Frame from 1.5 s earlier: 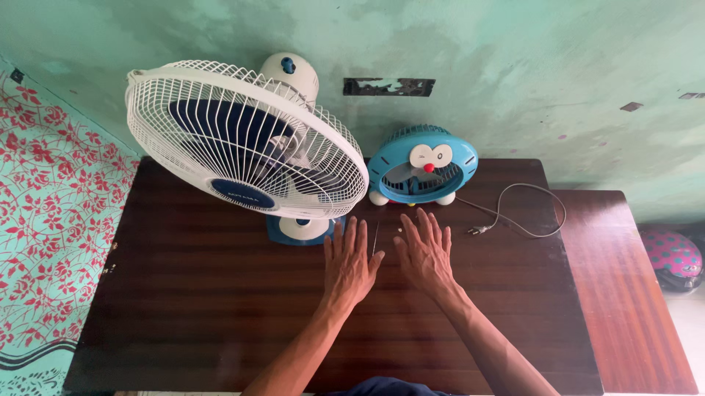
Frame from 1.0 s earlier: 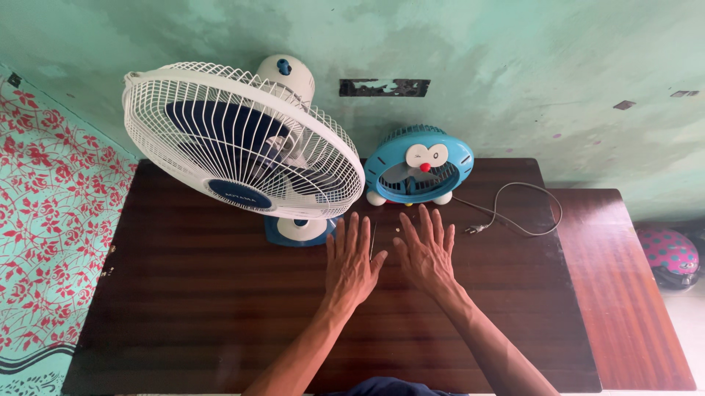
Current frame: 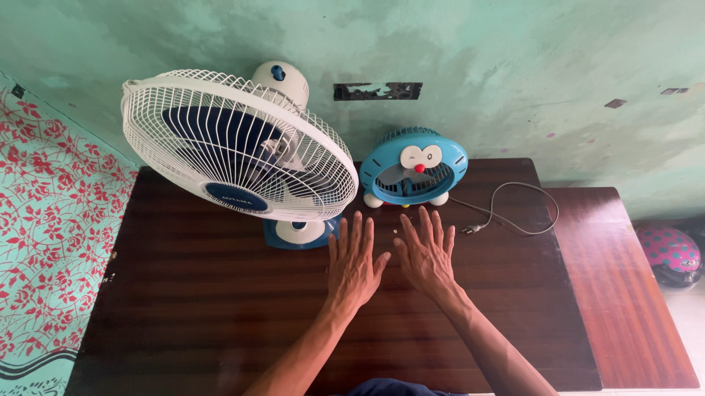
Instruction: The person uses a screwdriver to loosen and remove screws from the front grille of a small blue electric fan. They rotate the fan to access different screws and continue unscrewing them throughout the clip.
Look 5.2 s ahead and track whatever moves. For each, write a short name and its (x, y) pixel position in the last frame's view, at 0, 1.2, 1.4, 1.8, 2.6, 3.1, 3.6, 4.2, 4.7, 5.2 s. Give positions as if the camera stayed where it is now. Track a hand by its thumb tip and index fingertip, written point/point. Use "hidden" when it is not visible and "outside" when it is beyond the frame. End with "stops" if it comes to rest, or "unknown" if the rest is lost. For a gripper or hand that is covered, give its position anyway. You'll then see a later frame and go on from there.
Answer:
small blue cartoon fan: (413, 168) (413, 168) (413, 168) (413, 168) (421, 192) (430, 197) (429, 219) (430, 203) (426, 196) (409, 214)
left hand: (389, 254)/(369, 219) (359, 229)/(361, 198) (355, 230)/(358, 201) (386, 217)/(380, 185) (384, 189)/(365, 173) (388, 192)/(373, 171) (388, 207)/(375, 191) (390, 205)/(371, 189) (388, 214)/(377, 192) (368, 210)/(360, 202)
right hand: (398, 243)/(405, 215) (415, 195)/(417, 166) (417, 193)/(419, 164) (436, 182)/(442, 150) (457, 182)/(470, 159) (471, 193)/(484, 173) (466, 201)/(474, 179) (466, 202)/(472, 168) (460, 221)/(468, 197) (438, 263)/(443, 241)

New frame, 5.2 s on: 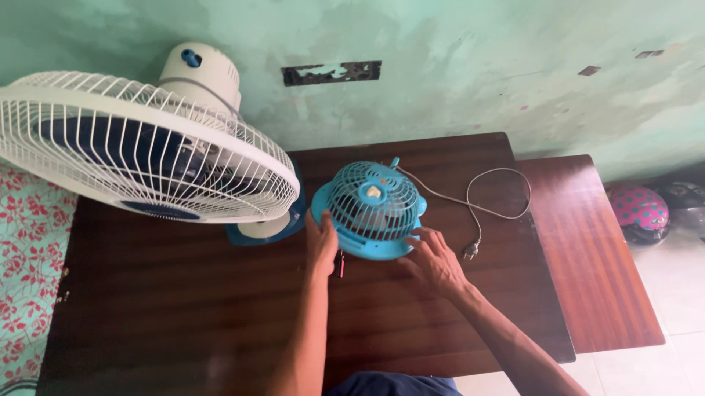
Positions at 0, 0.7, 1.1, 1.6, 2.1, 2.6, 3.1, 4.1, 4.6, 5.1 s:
small blue cartoon fan: (370, 210) (395, 237) (394, 238) (395, 241) (373, 249) (341, 262) (330, 267) (341, 257) (343, 247) (341, 244)
small red-and-black screwdriver: (342, 261) (342, 261) (323, 245) (317, 240) (311, 234) (302, 227) (340, 218) (397, 219) (409, 236) (421, 226)
left hand: (326, 209)/(320, 200) (369, 271)/(360, 261) (344, 265)/(323, 252) (316, 249)/(318, 245) (353, 253)/(331, 244) (312, 229)/(313, 226) (328, 242)/(302, 232) (336, 233)/(306, 223) (331, 220)/(312, 207) (350, 225)/(331, 205)
right hand: (404, 260)/(407, 237) (424, 202)/(422, 190) (427, 201)/(425, 192) (431, 203)/(429, 196) (413, 232)/(413, 222) (387, 253)/(388, 245) (359, 228)/(362, 224) (410, 214)/(407, 205) (413, 228)/(414, 222) (421, 219)/(426, 211)

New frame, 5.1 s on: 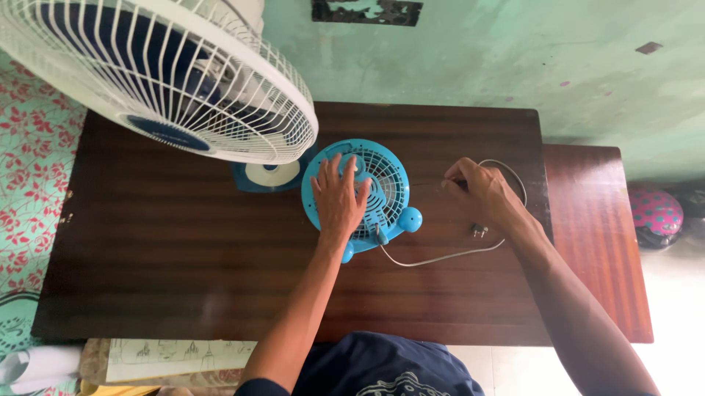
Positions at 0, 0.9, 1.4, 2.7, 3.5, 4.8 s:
small blue cartoon fan: (358, 198) (362, 202) (357, 215) (365, 250) (379, 203) (377, 211)
small red-and-black screwdriver: (452, 183) (418, 154) (406, 157) (429, 202) (432, 190) (421, 182)
left hand: (368, 182)/(352, 159) (392, 162)/(381, 164) (378, 163)/(369, 160) (366, 191)/(357, 194) (382, 170)/(376, 145) (373, 148)/(375, 146)
right hand: (446, 184)/(451, 177) (421, 152)/(427, 151) (406, 157)/(410, 156) (426, 200)/(443, 189) (441, 191)/(432, 188) (425, 182)/(414, 173)

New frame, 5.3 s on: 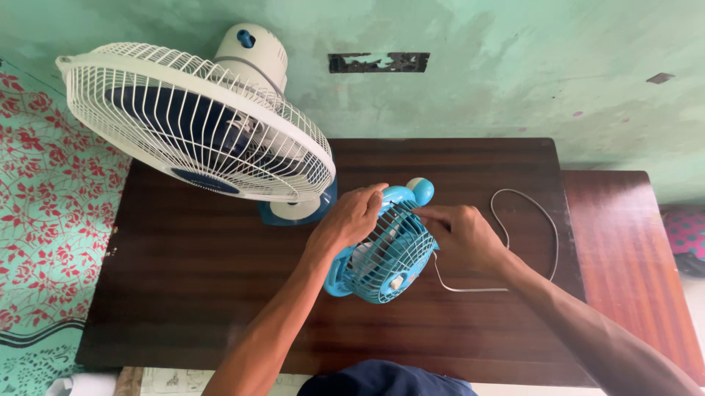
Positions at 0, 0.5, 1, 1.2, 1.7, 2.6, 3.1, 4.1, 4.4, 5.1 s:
small red-and-black screwdriver: (422, 217) (422, 219) (424, 218) (424, 220) (414, 222) (422, 214) (435, 214) (425, 230) (426, 224) (437, 208)
left hand: (377, 192)/(384, 184) (371, 191)/(378, 185) (377, 193)/(388, 183) (378, 196)/(390, 187) (374, 201)/(385, 189) (379, 193)/(383, 186) (375, 189)/(376, 183) (368, 205)/(371, 190) (366, 198)/(368, 188) (383, 187)/(374, 189)
right hand: (425, 225)/(415, 210) (426, 221)/(410, 222) (431, 239)/(414, 211) (424, 228)/(412, 209) (420, 235)/(404, 216) (435, 233)/(420, 213) (444, 206)/(429, 211) (423, 222)/(408, 229) (422, 231)/(414, 213) (444, 209)/(445, 193)

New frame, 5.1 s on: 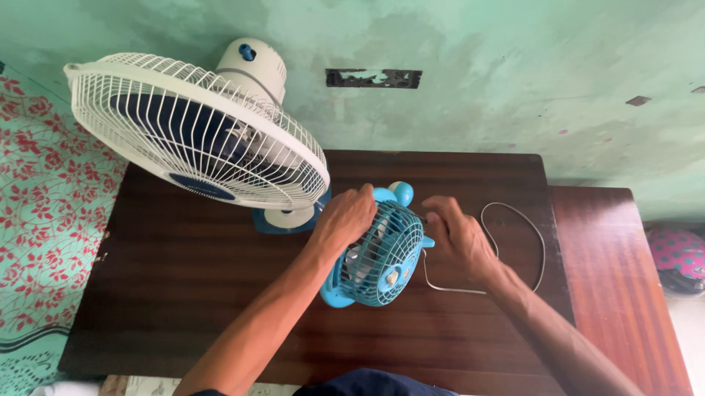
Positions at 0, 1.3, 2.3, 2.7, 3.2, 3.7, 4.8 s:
small blue cartoon fan: (374, 247) (376, 248) (373, 248) (375, 250) (374, 249) (377, 248) (389, 249)
small red-and-black screwdriver: (424, 218) (421, 230) (412, 221) (433, 231) (420, 221) (434, 215) (451, 224)
left hand: (372, 197)/(363, 199) (376, 201)/(371, 189) (373, 204)/(372, 189) (373, 203)/(370, 189) (369, 202)/(365, 189) (366, 200)/(362, 189) (385, 201)/(377, 191)
right hand: (430, 218)/(431, 203) (422, 218)/(405, 225) (423, 253)/(405, 212) (432, 226)/(421, 234) (426, 228)/(418, 218) (447, 194)/(444, 187) (456, 215)/(442, 216)

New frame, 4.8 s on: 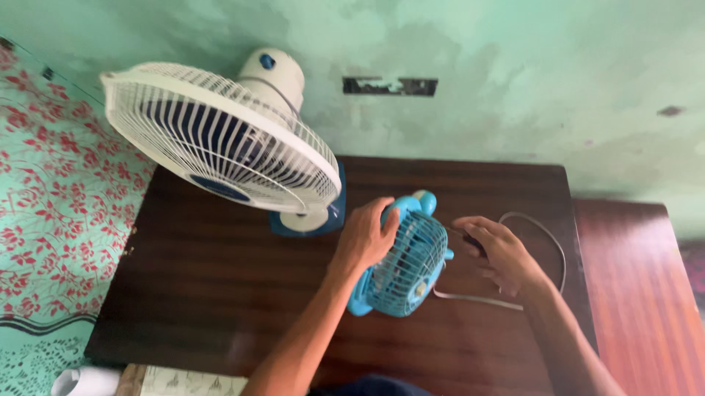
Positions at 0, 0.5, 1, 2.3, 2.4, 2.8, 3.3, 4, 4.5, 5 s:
small blue cartoon fan: (399, 256) (396, 249) (401, 253) (393, 253) (392, 252) (387, 248) stops
small red-and-black screwdriver: (465, 236) (446, 228) (447, 237) (453, 229) (453, 221) (447, 217) (455, 220) (438, 234) (439, 242) (434, 239)
left hand: (398, 208)/(391, 198) (400, 198)/(399, 192) (407, 204)/(405, 193) (388, 204)/(380, 195) (386, 204)/(380, 195) (376, 203)/(374, 196) (377, 204)/(374, 194) (381, 201)/(386, 193) (389, 196)/(384, 193) (390, 199)/(386, 197)
right hand: (470, 228)/(456, 228) (451, 238)/(451, 229) (456, 231)/(436, 239) (468, 222)/(467, 212) (465, 216)/(472, 210) (460, 218)/(466, 197) (461, 229)/(470, 209) (441, 250)/(439, 227) (447, 250)/(437, 234) (438, 243)/(422, 233)

